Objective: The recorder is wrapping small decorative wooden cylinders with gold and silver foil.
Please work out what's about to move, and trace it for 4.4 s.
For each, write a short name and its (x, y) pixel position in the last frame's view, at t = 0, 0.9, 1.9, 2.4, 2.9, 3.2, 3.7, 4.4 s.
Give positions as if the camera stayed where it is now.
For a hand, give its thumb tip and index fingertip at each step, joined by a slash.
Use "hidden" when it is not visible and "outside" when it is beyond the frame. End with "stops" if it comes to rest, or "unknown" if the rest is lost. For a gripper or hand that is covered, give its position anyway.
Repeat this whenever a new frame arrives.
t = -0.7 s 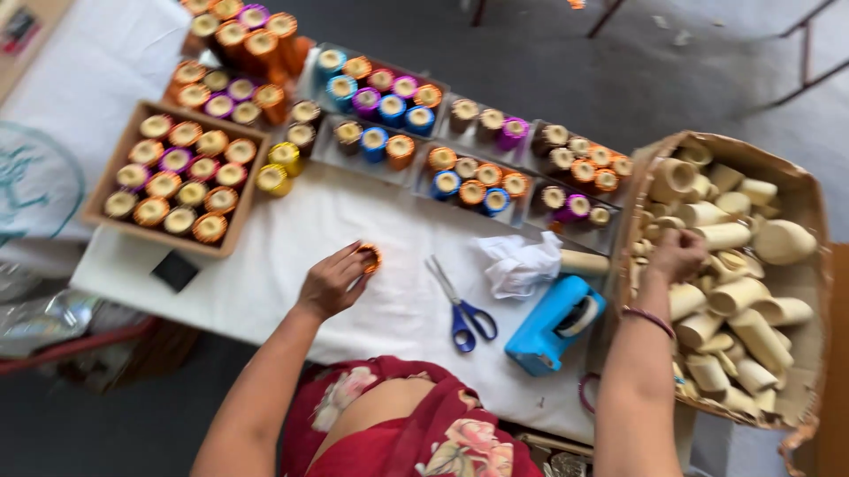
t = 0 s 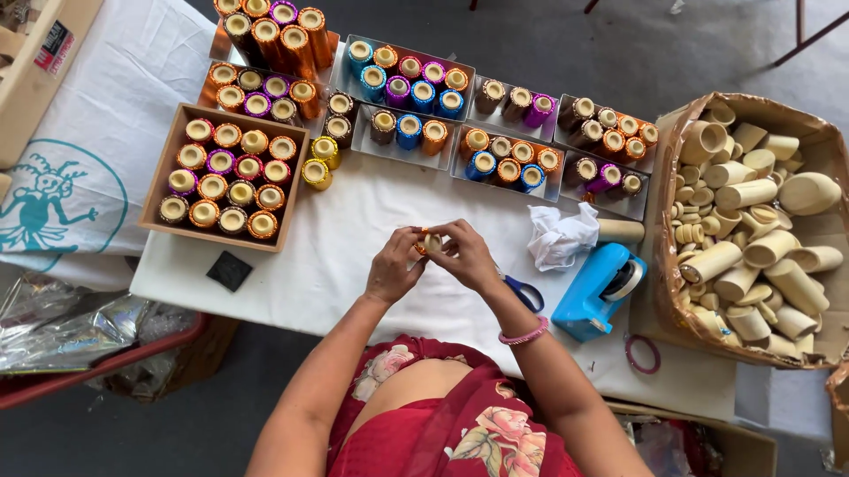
orange foil-wrapped cylinder: (428, 244) (424, 248) (422, 242) (423, 240) (432, 245) (497, 248) (443, 235) (443, 223)
crumpled white cloth: (562, 235) (562, 235) (566, 223) (479, 257) stops
long plain wooden cylinder: (620, 231) (620, 231) (620, 231) (637, 222) (804, 273) outside stops
left hand: (423, 259)/(420, 239) (418, 249)/(422, 239) (432, 266)/(406, 224) (432, 268)/(415, 234) (446, 261)/(432, 232) (493, 262)/(495, 224) (451, 243)/(438, 213) (450, 237)/(432, 205)
right hand: (427, 253)/(429, 231) (426, 254)/(433, 235) (535, 243)/(544, 227) (578, 222)/(610, 210) (696, 234)/(772, 221) (493, 270)/(522, 211) (569, 206)/(594, 192) (605, 145)/(635, 117)

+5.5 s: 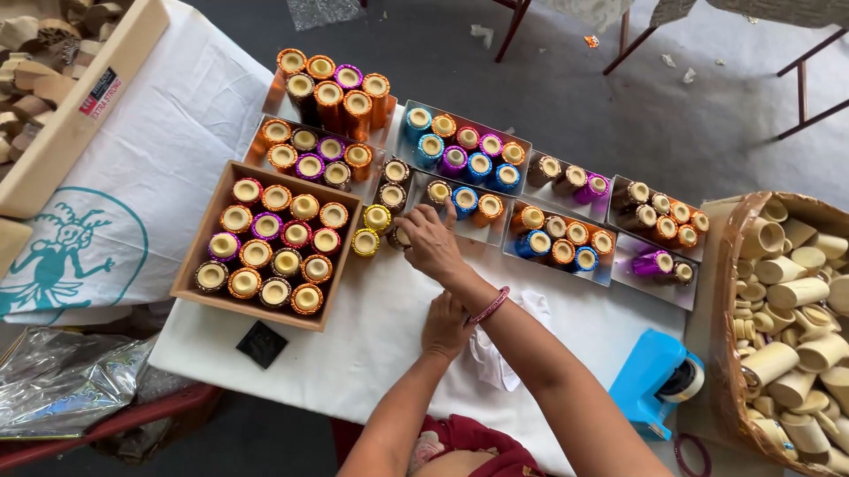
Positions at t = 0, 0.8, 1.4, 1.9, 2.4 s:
right hand: (411, 248)/(397, 221) (634, 239)/(669, 230) (661, 258)/(663, 254) (631, 277)/(642, 271) (614, 274)/(629, 268)

